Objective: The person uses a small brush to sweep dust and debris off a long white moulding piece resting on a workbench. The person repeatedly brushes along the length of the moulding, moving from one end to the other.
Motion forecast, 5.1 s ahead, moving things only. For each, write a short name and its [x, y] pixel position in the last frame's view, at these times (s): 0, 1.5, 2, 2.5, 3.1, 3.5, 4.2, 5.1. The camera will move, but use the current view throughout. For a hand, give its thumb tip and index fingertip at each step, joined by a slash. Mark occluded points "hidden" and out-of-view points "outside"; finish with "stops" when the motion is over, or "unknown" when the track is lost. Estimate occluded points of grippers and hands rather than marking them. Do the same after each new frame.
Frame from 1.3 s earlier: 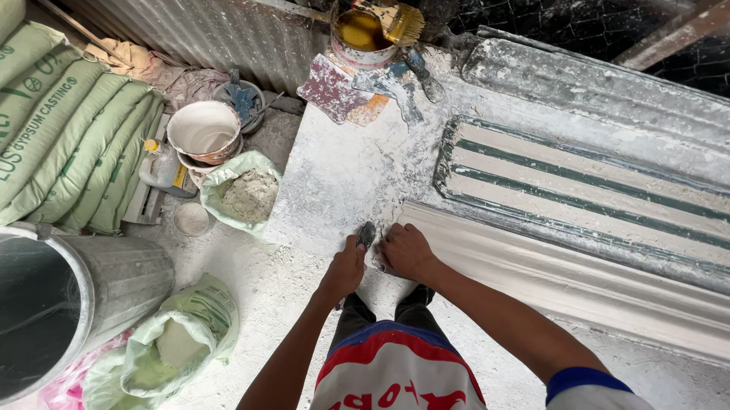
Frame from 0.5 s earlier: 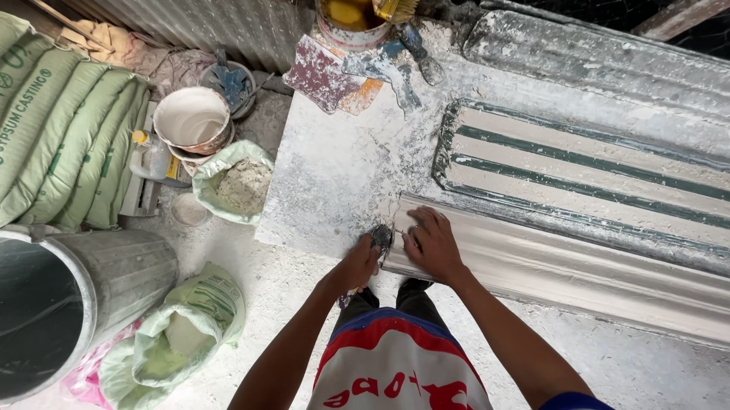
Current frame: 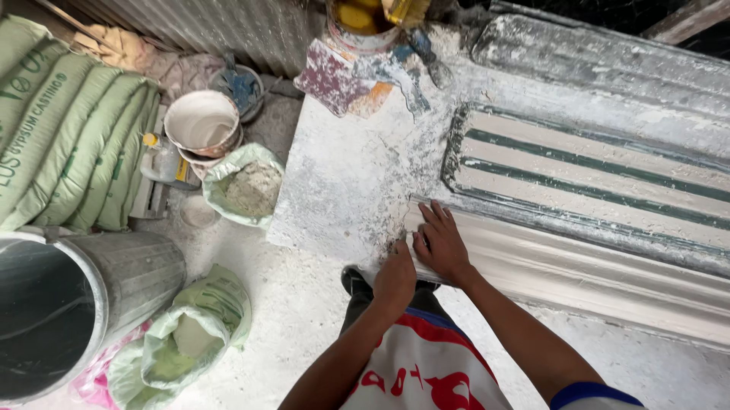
small scraper with a dark blade and purple patterned handle: [398, 244] [407, 217] [389, 213] [413, 212] [385, 204] [468, 221] [451, 218] [490, 228]
left hand: [404, 255]/[400, 249] [404, 232]/[399, 222] [396, 213]/[390, 206] [406, 233]/[401, 214] [399, 207]/[387, 203] [457, 237]/[441, 213] [430, 229]/[427, 208] [472, 245]/[471, 230]
right hand: [417, 235]/[426, 237] [423, 234]/[427, 231] [427, 233]/[430, 232] [448, 224]/[449, 218] [472, 244]/[479, 212] [482, 239]/[472, 215] [467, 231]/[454, 212] [536, 282]/[547, 261]

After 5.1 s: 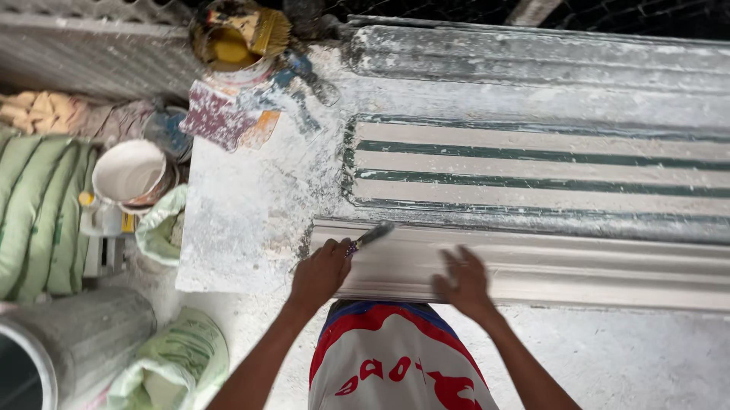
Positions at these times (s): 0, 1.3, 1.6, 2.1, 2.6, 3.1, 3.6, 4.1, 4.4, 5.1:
small scraper with a dark blade and purple patterned handle: [364, 239] [442, 215] [391, 211] [544, 205] [527, 206] [596, 203] [623, 196] [708, 199] [684, 206] outside
left hand: [348, 261]/[346, 246] [427, 217]/[430, 211] [363, 211]/[382, 201] [525, 200]/[533, 194] [507, 210]/[523, 197] [579, 203]/[587, 195] [604, 196]/[613, 188] [696, 193]/[703, 189] [660, 204]/[678, 196] [716, 209]/outside
right hand: [434, 277]/[445, 251] [459, 257]/[512, 248] [455, 254]/[503, 239] [483, 272]/[508, 248] [610, 257]/[653, 238] [638, 249]/[666, 232] [629, 228]/[659, 215] [724, 230]/outside outside outside

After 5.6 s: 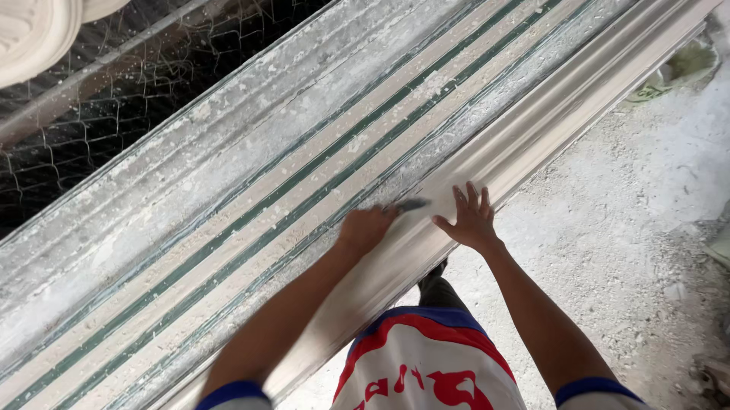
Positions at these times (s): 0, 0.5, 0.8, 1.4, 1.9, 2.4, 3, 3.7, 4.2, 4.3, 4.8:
small scraper with a dark blade and purple patterned handle: [399, 207] [439, 189] [443, 185] [487, 152] [485, 154] [537, 119] [562, 103] [556, 97] [613, 55] [610, 60] [603, 66]
left hand: [383, 224]/[389, 212] [422, 201]/[431, 189] [421, 201]/[431, 185] [476, 163]/[476, 154] [463, 171]/[475, 157] [519, 131]/[528, 119] [541, 113]/[546, 101] [539, 107]/[545, 98] [597, 57]/[599, 54] [589, 62]/[598, 56] [585, 74]/[592, 63]
right hand: [434, 224]/[456, 189] [531, 176]/[543, 148] [541, 162]/[556, 126] [544, 158]/[559, 124] [545, 150]/[566, 120] [662, 72]/[674, 47] [658, 72]/[665, 49] [654, 76]/[663, 55] [673, 70]/[687, 45] [687, 66]/[698, 38] outside

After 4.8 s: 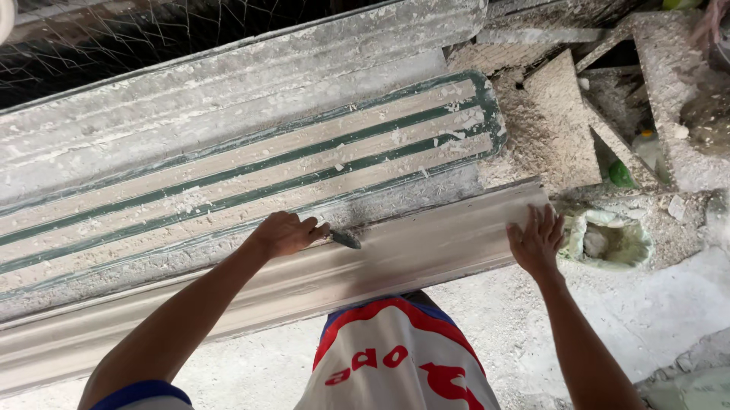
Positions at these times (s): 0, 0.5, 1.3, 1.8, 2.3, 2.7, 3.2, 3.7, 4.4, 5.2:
small scraper with a dark blade and purple patterned handle: [333, 235] [342, 243] [338, 241] [380, 230] [404, 228] [460, 218] [498, 205] [518, 200] [427, 195] outside
left hand: [305, 237]/[325, 226] [312, 254]/[332, 242] [300, 244]/[330, 240] [345, 233]/[373, 228] [376, 232]/[397, 227] [437, 219]/[456, 212] [477, 208]/[492, 203] [497, 203]/[505, 197] [418, 211]/[415, 195] outside
right hand: [512, 227]/[534, 206] [511, 227]/[535, 209] [507, 232]/[532, 215] [506, 231]/[532, 215] [504, 233]/[529, 216] [503, 233]/[526, 216] [500, 235]/[524, 217] [498, 236]/[522, 218] [500, 221]/[523, 203] [230, 361]/[223, 346]

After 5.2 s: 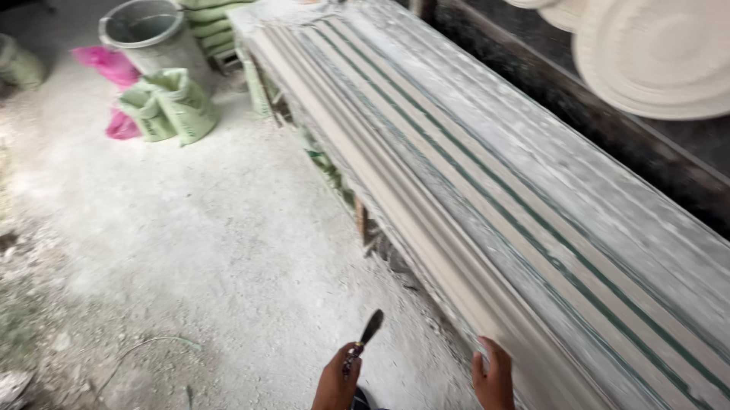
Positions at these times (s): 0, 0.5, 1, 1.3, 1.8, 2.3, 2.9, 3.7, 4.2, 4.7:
small scraper with a dark blade and purple patterned handle: [363, 339] [296, 282] [282, 168] [283, 123] [254, 22] [258, 26] [255, 19] [251, 12] [249, 18] [256, 26]
left hand: [358, 362]/[354, 347] [299, 286]/[290, 280] [285, 178]/[279, 174] [283, 126]/[281, 125] [257, 35]/[250, 21] [271, 39]/[258, 24] [260, 31]/[254, 23] [253, 25]/[251, 18] [250, 17]/[247, 11] [248, 30]/[252, 28]
right hand: [476, 347]/[480, 333] [385, 257]/[380, 251] [339, 151]/[340, 160] [329, 110]/[330, 112] [291, 57]/[297, 50] [287, 55]/[292, 45] [289, 53]/[295, 45] stops

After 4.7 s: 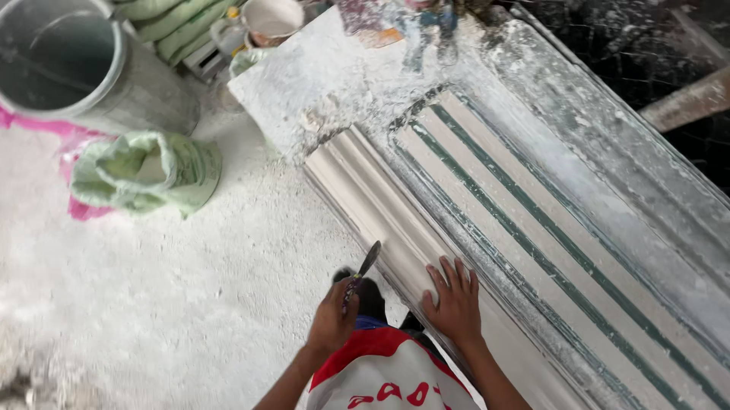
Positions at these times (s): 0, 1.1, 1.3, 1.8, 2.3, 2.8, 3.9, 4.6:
small scraper with a dark blade and purple patterned handle: [362, 272] [334, 244] [376, 295] [401, 337] [385, 306] [406, 326] outside outside
left hand: [356, 295]/[353, 276] [312, 249]/[324, 250] [344, 290]/[357, 289] [375, 333]/[385, 335] [360, 306]/[369, 306] [378, 326]/[394, 325] outside outside
right hand: [428, 294]/[432, 269] [417, 398]/[433, 402] [408, 391]/[417, 383] [418, 393]/[426, 384] outside/[419, 409] outside outside outside

